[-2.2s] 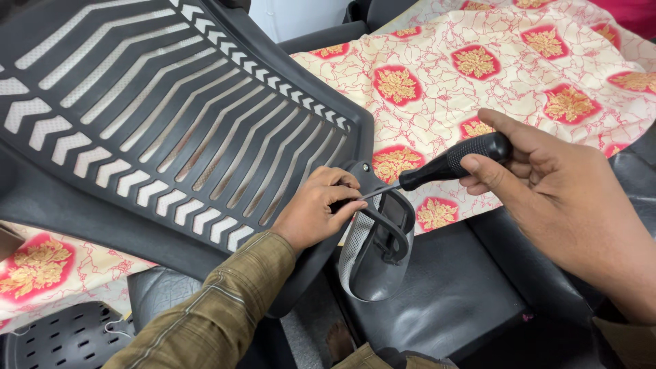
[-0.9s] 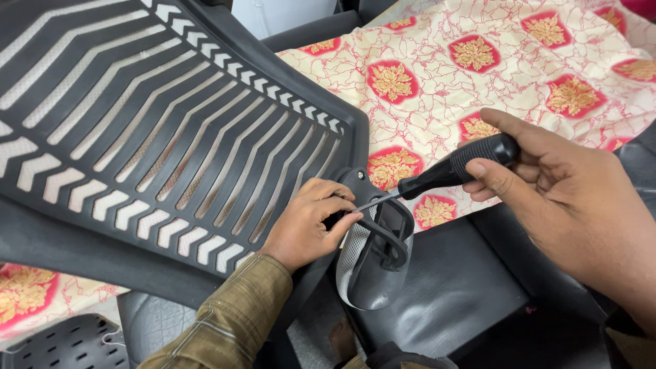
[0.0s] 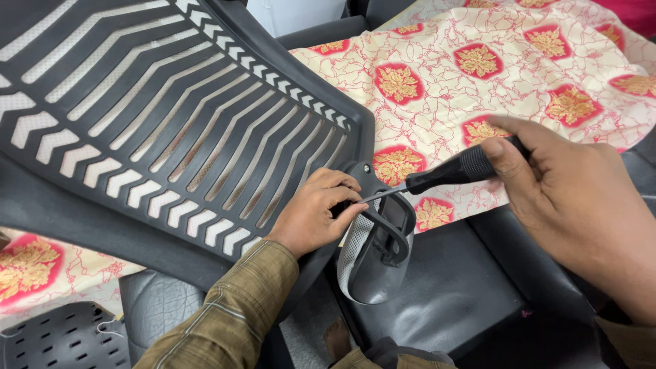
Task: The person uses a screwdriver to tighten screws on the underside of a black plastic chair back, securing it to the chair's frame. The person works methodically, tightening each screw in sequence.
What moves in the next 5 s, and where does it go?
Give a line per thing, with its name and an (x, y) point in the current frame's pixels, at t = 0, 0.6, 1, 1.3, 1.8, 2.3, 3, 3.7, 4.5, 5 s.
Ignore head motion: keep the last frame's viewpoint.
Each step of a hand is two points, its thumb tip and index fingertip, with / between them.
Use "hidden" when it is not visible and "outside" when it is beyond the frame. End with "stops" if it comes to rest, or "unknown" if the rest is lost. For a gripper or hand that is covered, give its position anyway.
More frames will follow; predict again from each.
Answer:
black-handled screwdriver: (448, 173) (455, 181) (457, 182) (452, 185) (454, 181) (449, 181) (449, 184) (448, 187) (436, 163) (423, 140)
black slatted chair back with headrest: (176, 115) (175, 110) (182, 103) (180, 104) (174, 102) (172, 101) (173, 100) (179, 103) (169, 130) (198, 146)
right hand: (491, 151)/(492, 128) (484, 186)/(467, 147) (475, 171)/(484, 163) (475, 199)/(465, 160) (475, 169)/(484, 161) (472, 175)/(481, 164) (474, 172)/(481, 169) (461, 172)/(472, 165) (449, 135)/(452, 132) (428, 116)/(436, 110)

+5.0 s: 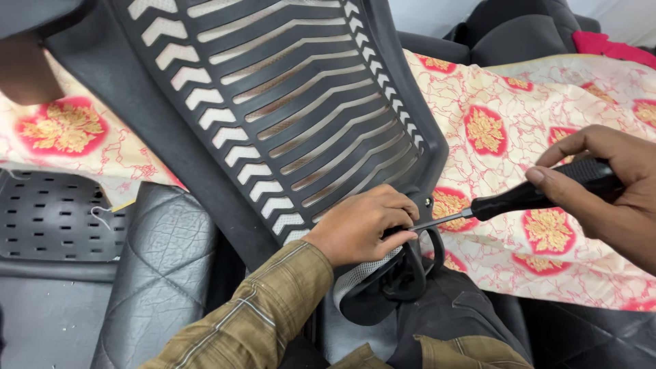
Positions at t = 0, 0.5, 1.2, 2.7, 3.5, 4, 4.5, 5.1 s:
black-handled screwdriver: (515, 199) (487, 169) (483, 190) (494, 192) (416, 203) (417, 194) (409, 165) (405, 152)
black slatted chair back with headrest: (292, 92) (285, 91) (259, 78) (238, 70) (209, 53) (208, 44) (197, 18) (208, 37)
left hand: (412, 239)/(408, 228) (406, 234)/(400, 223) (364, 232)/(362, 217) (316, 227)/(316, 213) (197, 217)/(176, 215) (168, 192)/(154, 197) (132, 166)/(124, 168) (208, 174)/(188, 160)
right hand: (538, 179)/(545, 177) (512, 134)/(522, 134) (497, 198)/(509, 154) (479, 135)/(476, 150) (389, 157)/(396, 165) (397, 140)/(399, 153) (398, 103)/(396, 116) (387, 98)/(389, 112)

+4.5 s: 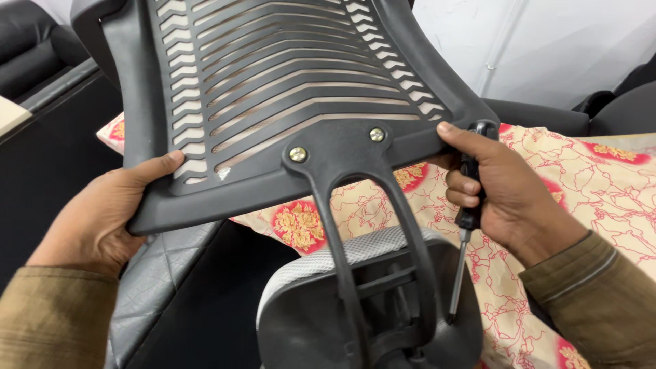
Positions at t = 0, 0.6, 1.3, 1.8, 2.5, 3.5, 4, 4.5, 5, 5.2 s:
black-handled screwdriver: (468, 213) (480, 205) (481, 218) (570, 169) (485, 138) (464, 173) (500, 166) (517, 207) (479, 215) (461, 210)
black slatted chair back with headrest: (282, 72) (284, 83) (288, 82) (286, 87) (285, 95) (277, 78) (279, 74) (296, 86) (301, 92) (291, 106)
left hand: (174, 157)/(182, 165) (224, 174)/(225, 166) (276, 316)/(273, 315) (292, 300)/(285, 300) (369, 201)/(365, 192) (368, 189)/(364, 175) (359, 198)/(349, 197) (330, 223)/(336, 222) (344, 207)/(345, 222) (338, 209)/(331, 196)
right hand: (448, 130)/(450, 147) (454, 135)/(458, 153) (451, 149)/(460, 165) (532, 129)/(531, 151) (501, 115)/(498, 128) (576, 128)/(551, 117) (503, 199)/(539, 163) (524, 265)/(528, 197) (467, 246)/(515, 176) (466, 247)/(533, 208)

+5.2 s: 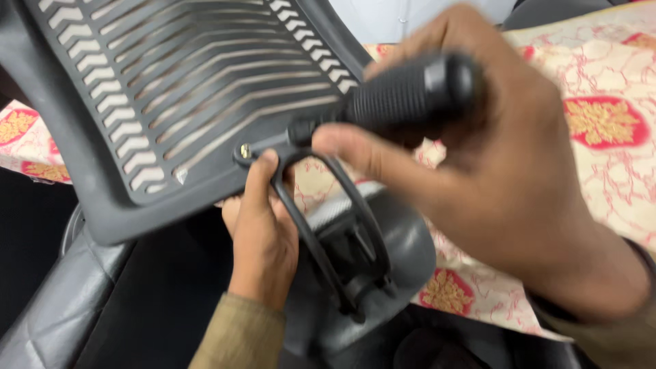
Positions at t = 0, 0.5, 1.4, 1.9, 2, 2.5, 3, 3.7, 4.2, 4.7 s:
black-handled screwdriver: (343, 115) (412, 83) (352, 172) (299, 215) (295, 188) (271, 236) (307, 282) (297, 134) (288, 153) (293, 203)
black slatted chair back with headrest: (205, 62) (194, 28) (189, 64) (166, 72) (165, 74) hidden hidden hidden hidden hidden
left hand: (266, 157)/(261, 147) (305, 128)/(298, 124) (257, 196)/(220, 203) (251, 174)/(248, 157) (251, 173)/(248, 158) (299, 222)/(281, 167) (294, 210)/(271, 189) (260, 160)/(303, 140) (304, 173)/(285, 125) (289, 225)/(287, 173)
right hand: (355, 151)/(400, 101) (436, 79)/outside (375, 162)/(420, 147) (304, 216)/(356, 145) (316, 182)/(362, 132) (253, 348)/(263, 226) (344, 316)/(304, 247) (273, 206)/(324, 125) (252, 207)/(306, 104) (293, 309)/(325, 223)

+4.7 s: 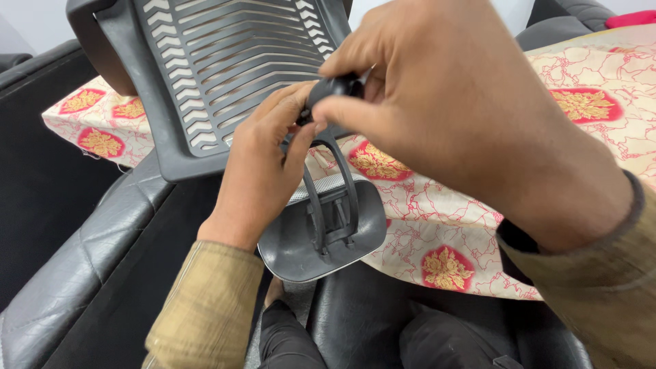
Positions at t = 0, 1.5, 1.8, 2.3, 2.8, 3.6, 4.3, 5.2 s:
black-handled screwdriver: (323, 94) (304, 74) (320, 60) (310, 82) (317, 97) (313, 72) (314, 70) (312, 97)
left hand: (316, 129)/(317, 96) (309, 111)/(289, 61) (315, 101)/(296, 70) (312, 107)/(307, 68) (315, 119)/(312, 89) (307, 111)/(287, 85) (311, 100)/(294, 72) (310, 132)/(310, 75)
right hand: (327, 106)/(339, 81) (304, 92)/(350, 88) (296, 82)/(357, 85) (308, 104)/(302, 61) (351, 109)/(317, 80) (283, 85)/(334, 54) (304, 98)/(355, 82) (319, 114)/(301, 63)

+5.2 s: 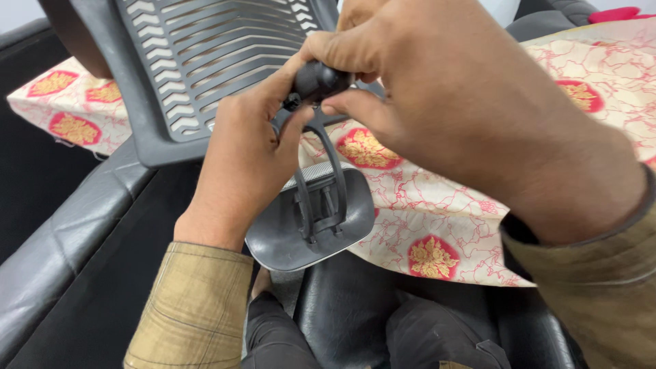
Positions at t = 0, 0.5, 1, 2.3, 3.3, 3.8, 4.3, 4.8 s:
black-handled screwdriver: (311, 84) (335, 84) (322, 74) (324, 82) (324, 80) (313, 92) (318, 97) (328, 87)
black slatted chair back with headrest: (226, 46) (226, 46) (226, 46) (234, 45) (231, 37) (233, 40) (231, 36) (232, 33)
left hand: (307, 122)/(307, 61) (322, 108)/(311, 79) (325, 97)/(311, 63) (280, 138)/(264, 116) (285, 124)/(288, 110) (291, 127)/(286, 111) (293, 130)/(282, 113) (287, 128)/(288, 114)
right hand: (319, 101)/(301, 44) (313, 103)/(345, 75) (322, 69)/(376, 53) (337, 70)/(365, 57) (313, 94)/(348, 60) (315, 108)/(313, 76) (315, 129)/(308, 91) (318, 99)/(338, 73)

